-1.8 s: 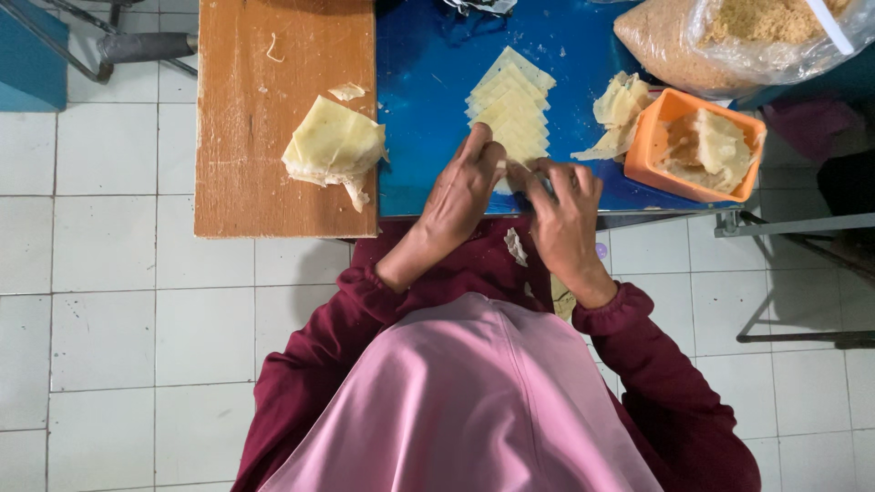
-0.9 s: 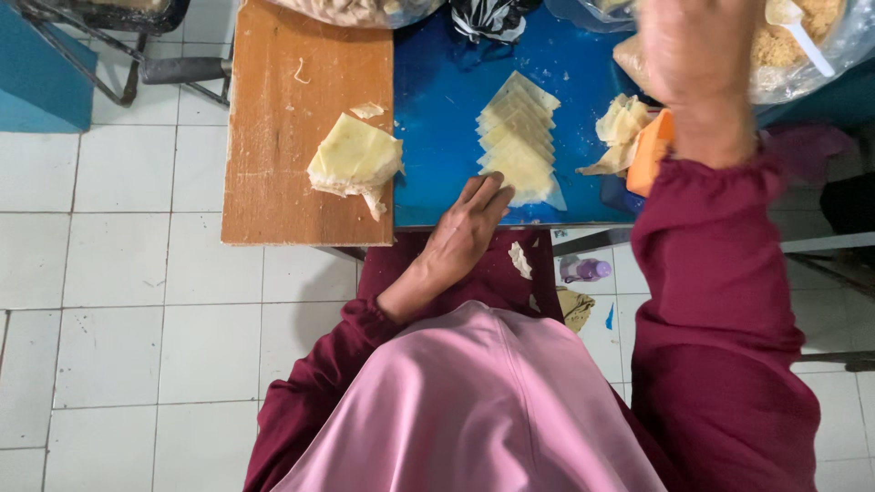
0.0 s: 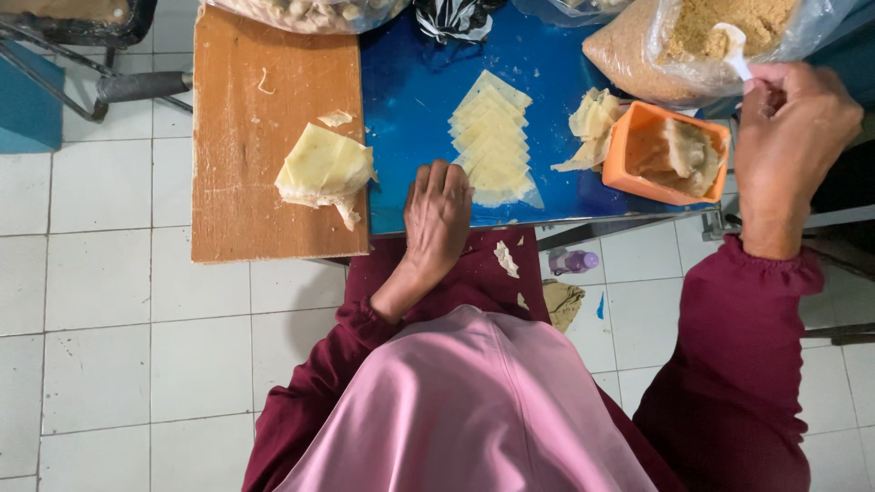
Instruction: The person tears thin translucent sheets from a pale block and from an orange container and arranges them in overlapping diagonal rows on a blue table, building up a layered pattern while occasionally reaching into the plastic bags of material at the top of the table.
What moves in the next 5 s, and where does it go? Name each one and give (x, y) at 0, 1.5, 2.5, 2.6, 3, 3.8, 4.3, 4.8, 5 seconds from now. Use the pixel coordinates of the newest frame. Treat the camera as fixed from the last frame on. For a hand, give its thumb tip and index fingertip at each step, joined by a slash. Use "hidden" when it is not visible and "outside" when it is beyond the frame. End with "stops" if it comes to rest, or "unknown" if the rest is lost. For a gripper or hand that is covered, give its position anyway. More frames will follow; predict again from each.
white plastic spoon: (738, 57) (571, 153) (775, 25) stops
left hand: (468, 188)/(461, 186) (482, 192)/(478, 170) (483, 204)/(485, 177) (483, 206)/(486, 177) (488, 212)/(488, 178) (480, 183)/(483, 182) (482, 170)/(481, 170) stops
right hand: (758, 89)/(762, 82) (623, 175)/(620, 170) (528, 191)/(531, 181) (526, 191)/(527, 180) (520, 197)/(506, 183) (513, 185)/(502, 174) (500, 176)/(500, 171) (500, 177)/(500, 166) (515, 189)/(502, 163)

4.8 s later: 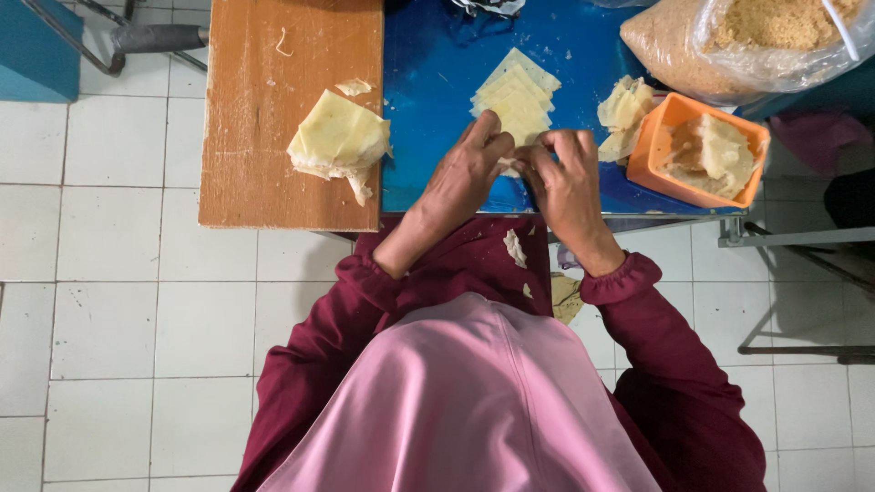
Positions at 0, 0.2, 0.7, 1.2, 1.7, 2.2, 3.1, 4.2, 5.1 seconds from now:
white plastic spoon: (837, 22) (837, 22) (837, 22) (837, 22) (817, 9) (768, 45) (537, 159) (788, 24) (788, 24)
thin pale pastry wrapper: (511, 164) (510, 159) (515, 127) hidden hidden hidden hidden hidden hidden
left hand: (504, 162)/(503, 155) (502, 159)/(503, 152) (501, 195)/(509, 165) (502, 194)/(510, 162) (502, 195)/(507, 162) (501, 197)/(505, 163) (482, 161)/(470, 148) (505, 174)/(501, 146) (508, 180)/(506, 146)
right hand: (518, 163)/(519, 152) (533, 177)/(521, 149) (542, 131)/(514, 88) outside (835, 68)/(831, 60) (788, 70)/(785, 51) (566, 185)/(558, 165) (747, 80)/(734, 86) (538, 169)/(527, 155)

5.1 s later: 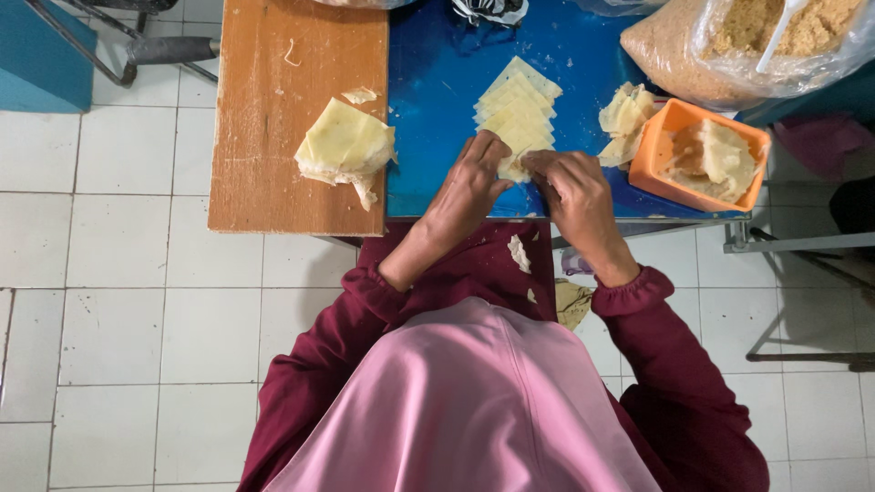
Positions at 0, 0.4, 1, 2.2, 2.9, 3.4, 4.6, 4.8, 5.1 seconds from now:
thin pale pastry wrapper: (515, 165) (519, 156) (513, 160) (519, 154) (522, 149) (522, 150) (513, 147) (515, 149) (515, 141)
left hand: (511, 186)/(509, 153) (507, 161)/(505, 154) (504, 163)/(505, 156) (511, 150)/(509, 143) (508, 144)/(504, 144) (507, 147)/(505, 146) (511, 150)/(509, 140) (509, 144)/(507, 144) (503, 148)/(505, 139)
right hand: (541, 174)/(530, 161) (535, 150)/(536, 146) (526, 165)/(524, 154) (524, 159)/(524, 144) (528, 160)/(532, 141) (528, 159)/(533, 143) (518, 153)/(532, 146) (528, 155)/(527, 141) (538, 161)/(527, 140)

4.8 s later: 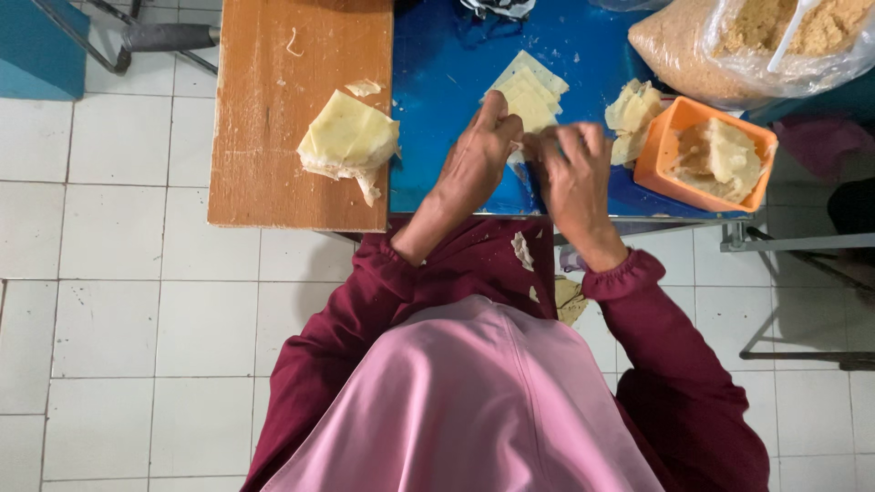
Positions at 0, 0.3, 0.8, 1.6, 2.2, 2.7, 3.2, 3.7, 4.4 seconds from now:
white plastic spoon: (789, 30) (789, 30) (789, 30) (794, 22) (771, 50) (726, 80) (546, 141) (553, 139) (779, 49)
thin pale pastry wrapper: (520, 145) (520, 138) (513, 121) hidden hidden hidden hidden hidden hidden
left hand: (512, 140)/(510, 139) (506, 144)/(509, 134) (495, 179)/(514, 150) (495, 173)/(512, 149) (498, 172)/(510, 151) (489, 156)/(475, 136) (484, 144)/(478, 138) (498, 140)/(496, 132) (516, 164)/(518, 127)
right hand: (531, 151)/(531, 138) (541, 158)/(531, 137) (529, 125)/(517, 74) (789, 57)/(813, 32) (797, 93)/(787, 67) (742, 109)/(742, 82) (581, 157)/(567, 143) (600, 156)/(588, 139) (567, 148)/(570, 132)

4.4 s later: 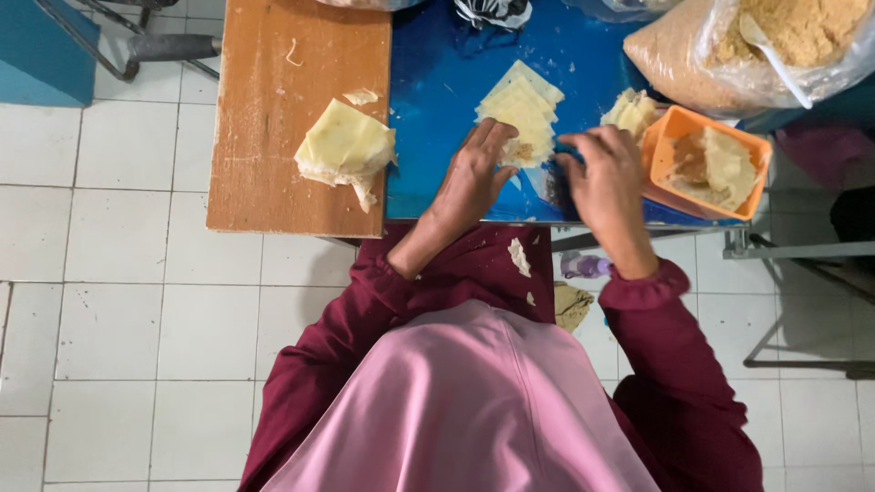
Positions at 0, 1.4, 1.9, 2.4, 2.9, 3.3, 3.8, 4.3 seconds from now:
thin pale pastry wrapper: (524, 146) (520, 147) (518, 144) (514, 146) (515, 143) (516, 137) (510, 114) hidden
left hand: (514, 171)/(515, 134) (505, 139)/(506, 140) (509, 141)/(505, 141) (499, 149)/(507, 130) (510, 142)/(506, 132) (506, 141)/(501, 126) (492, 171)/(506, 141) (489, 171)/(503, 140)
right hand: (565, 155)/(567, 140) (528, 152)/(523, 139) (524, 151)/(527, 138) (520, 141)/(526, 132) (519, 144)/(525, 136) (534, 153)/(524, 131) (526, 121)/(515, 75) outside

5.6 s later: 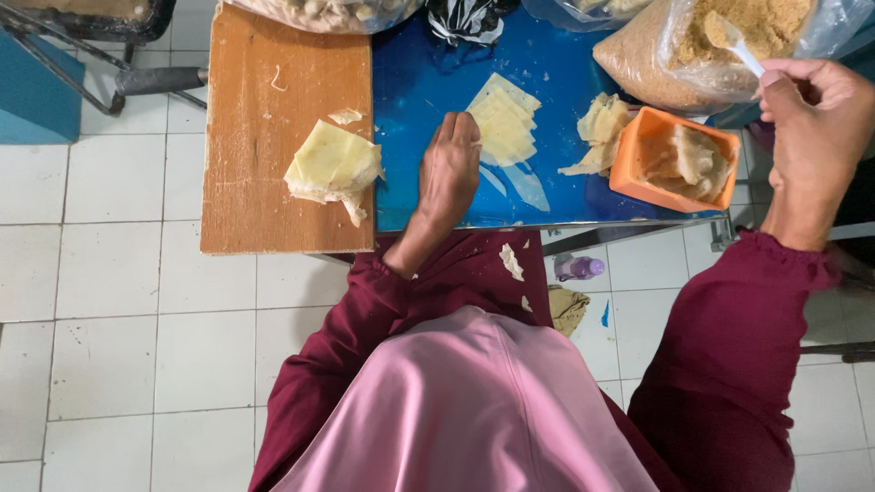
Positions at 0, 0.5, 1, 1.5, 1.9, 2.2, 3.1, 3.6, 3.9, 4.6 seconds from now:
white plastic spoon: (740, 49) (526, 136) (522, 145) (788, 27) (727, 49) stops
left hand: (473, 144)/(470, 134) (468, 149)/(473, 121) (470, 143)/(477, 114) (491, 153)/(490, 119) (491, 159)/(492, 126) (494, 163)/(492, 129) (490, 130)/(487, 127) (479, 140)/(490, 135) (485, 129)/(490, 132) (485, 123)/(483, 127)
right hand: (763, 76)/(766, 60) (557, 147)/(550, 140) (557, 157)/(552, 151) (790, 75)/(789, 63) (547, 147)/(551, 134) (535, 147)/(543, 143) (515, 126)/(516, 122) (511, 146)/(505, 133) (506, 144)/(506, 133) (504, 145)/(508, 136)

